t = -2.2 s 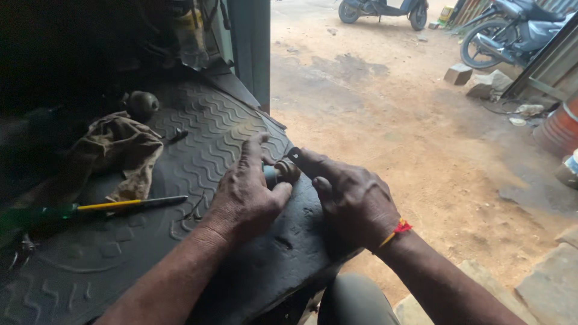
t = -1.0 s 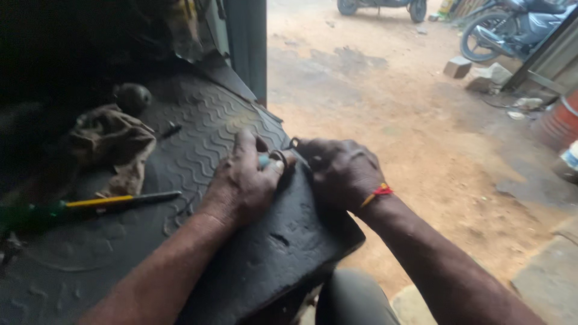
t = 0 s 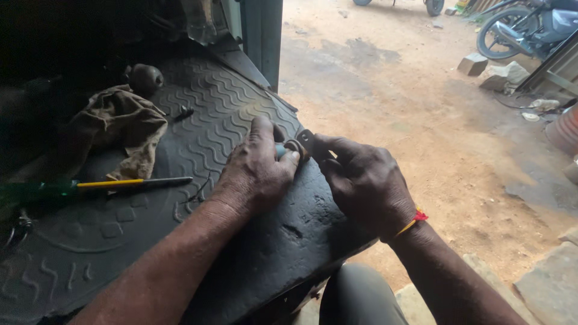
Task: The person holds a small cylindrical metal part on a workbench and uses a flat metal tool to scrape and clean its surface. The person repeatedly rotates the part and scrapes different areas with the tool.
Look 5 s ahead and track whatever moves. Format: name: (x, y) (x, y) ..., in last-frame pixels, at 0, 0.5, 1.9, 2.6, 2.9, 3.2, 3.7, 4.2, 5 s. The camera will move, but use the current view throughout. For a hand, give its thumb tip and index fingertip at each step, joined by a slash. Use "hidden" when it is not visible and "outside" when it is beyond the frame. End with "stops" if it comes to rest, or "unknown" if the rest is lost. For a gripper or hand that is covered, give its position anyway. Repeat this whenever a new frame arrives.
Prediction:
small cylindrical metal part with blue-green body: (289, 151) (294, 153) (288, 158) (292, 156) (295, 158) (295, 159) (293, 158) (284, 151) (277, 140)
flat metal hacksaw blade: (312, 144) (295, 133) (301, 139) (303, 132) (477, 195) (483, 194) (315, 132) (303, 136) (302, 124)
left hand: (292, 153)/(272, 135) (291, 162)/(278, 143) (291, 173)/(272, 150) (295, 172)/(275, 148) (299, 171)/(280, 149) (296, 173)/(279, 149) (300, 168)/(282, 146) (301, 160)/(274, 143) (294, 146)/(263, 125)
right hand: (320, 160)/(312, 139) (309, 145)/(297, 136) (320, 158)/(307, 139) (321, 145)/(313, 136) (333, 139)/(304, 135) (338, 136)/(311, 146) (326, 145)/(313, 130) (325, 159)/(308, 135) (316, 140)/(310, 120)

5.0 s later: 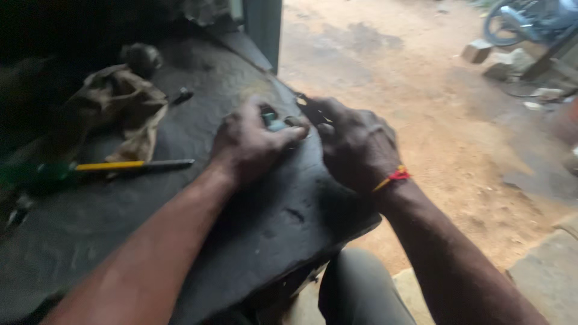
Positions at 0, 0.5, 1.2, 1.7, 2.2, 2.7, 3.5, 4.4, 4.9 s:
small cylindrical metal part with blue-green body: (284, 125) (274, 125) (266, 124) (231, 84) (238, 119) (228, 117) (231, 119) (241, 121) (243, 122)
flat metal hacksaw blade: (309, 107) (332, 182) (326, 179) (322, 178) (320, 164) (248, 109) (247, 102) (252, 99) (246, 99)
left hand: (301, 130)/(269, 110) (273, 111)/(254, 110) (272, 138)/(266, 112) (229, 98)/(235, 80) (232, 119)/(224, 114) (236, 121)/(223, 116) (232, 116)/(228, 113) (228, 99)/(220, 111) (234, 100)/(222, 109)
right hand: (323, 124)/(316, 104) (299, 92)/(293, 87) (285, 101)/(285, 79) (285, 102)/(284, 77) (285, 110)/(285, 82) (253, 118)/(239, 100) (255, 116)/(245, 97) (258, 110)/(251, 97) (255, 113)/(248, 98)

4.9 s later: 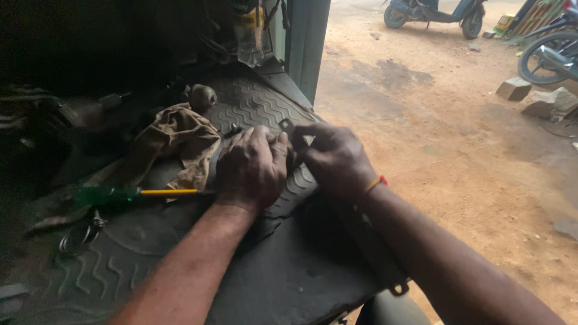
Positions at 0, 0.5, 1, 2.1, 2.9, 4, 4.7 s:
left hand: (283, 136)/(270, 142) (282, 135)/(276, 138) (278, 114)/(263, 124) (275, 121)/(258, 130) (267, 124)/(262, 135) (274, 130)/(265, 137) (269, 128)/(260, 133)

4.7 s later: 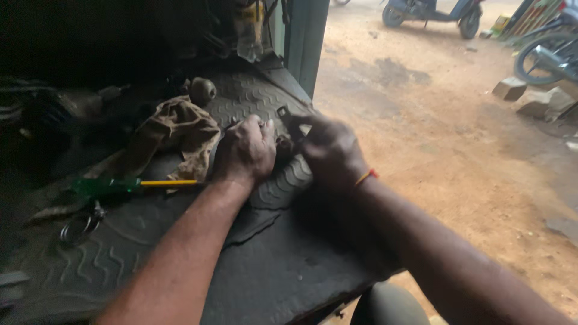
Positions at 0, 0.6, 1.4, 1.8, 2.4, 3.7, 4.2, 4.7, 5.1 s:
flat metal hacksaw blade: (291, 124) (295, 124) (299, 123) (295, 125) (297, 124) (290, 124) (360, 161) (400, 83) (410, 129)
left hand: (270, 120)/(262, 126) (285, 159)/(281, 128) (288, 155)/(269, 127) (288, 146)/(264, 120) (286, 151)/(269, 125) (286, 145)/(268, 131) (279, 161)/(270, 141) (286, 168)/(268, 137) (288, 166)/(267, 136)
right hand: (299, 140)/(291, 121) (299, 132)/(297, 123) (300, 128)/(299, 118) (295, 130)/(292, 118) (296, 128)/(291, 114) (297, 136)/(289, 118) (373, 111)/(357, 100) (366, 94)/(358, 91) (329, 116)/(325, 116)

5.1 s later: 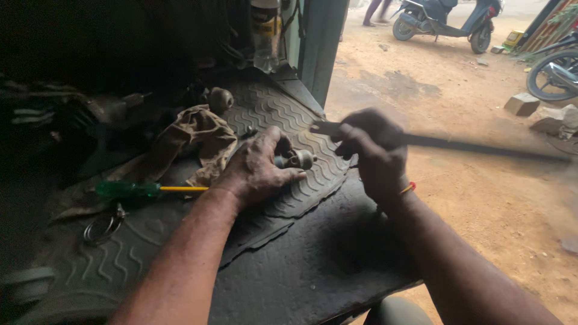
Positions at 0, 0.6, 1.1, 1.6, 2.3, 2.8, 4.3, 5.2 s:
small cylindrical metal part with blue-green body: (294, 160) (294, 159) (291, 156) (296, 159) (291, 157) (291, 157) (290, 150) (289, 149)
flat metal hacksaw blade: (429, 143) (412, 206) (396, 198) (398, 200) (389, 225) (370, 216) (361, 208) (362, 207)
left hand: (305, 175)/(285, 145) (307, 173)/(283, 146) (305, 170)/(285, 145) (303, 172)/(281, 152) (303, 172)/(281, 149) (304, 170)/(282, 145) (298, 162)/(287, 147) (304, 160)/(288, 148)
right hand: (348, 128)/(343, 128) (320, 159)/(313, 147) (322, 154)/(311, 149) (322, 155)/(310, 143) (319, 161)/(307, 150) (314, 151)/(301, 142) stops

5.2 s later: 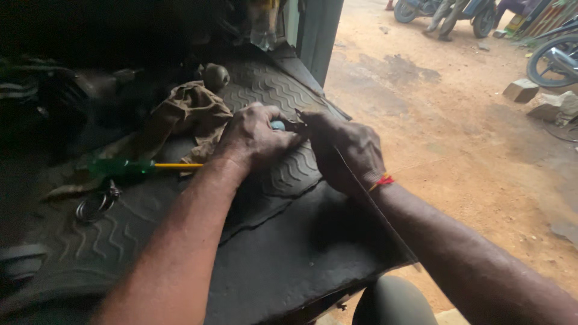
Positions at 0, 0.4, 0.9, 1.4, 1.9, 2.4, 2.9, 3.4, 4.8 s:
flat metal hacksaw blade: (361, 185) (350, 185) (353, 176) (369, 169) (411, 149) (415, 128) (390, 137) (381, 151) (300, 112)
left hand: (303, 137)/(286, 126) (298, 139)/(284, 125) (301, 149)/(286, 117) (296, 125)/(277, 112) (297, 135)/(264, 108) (291, 135)/(268, 117) (299, 131)/(269, 126) (294, 132)/(267, 122) (289, 119)/(254, 100)
right hand: (313, 128)/(303, 116) (318, 124)/(306, 115) (313, 131)/(307, 127) (320, 129)/(312, 118) (327, 109)/(327, 109) (335, 110)/(326, 102) (320, 121)/(306, 108) (317, 122)/(306, 110) (311, 130)/(296, 112)

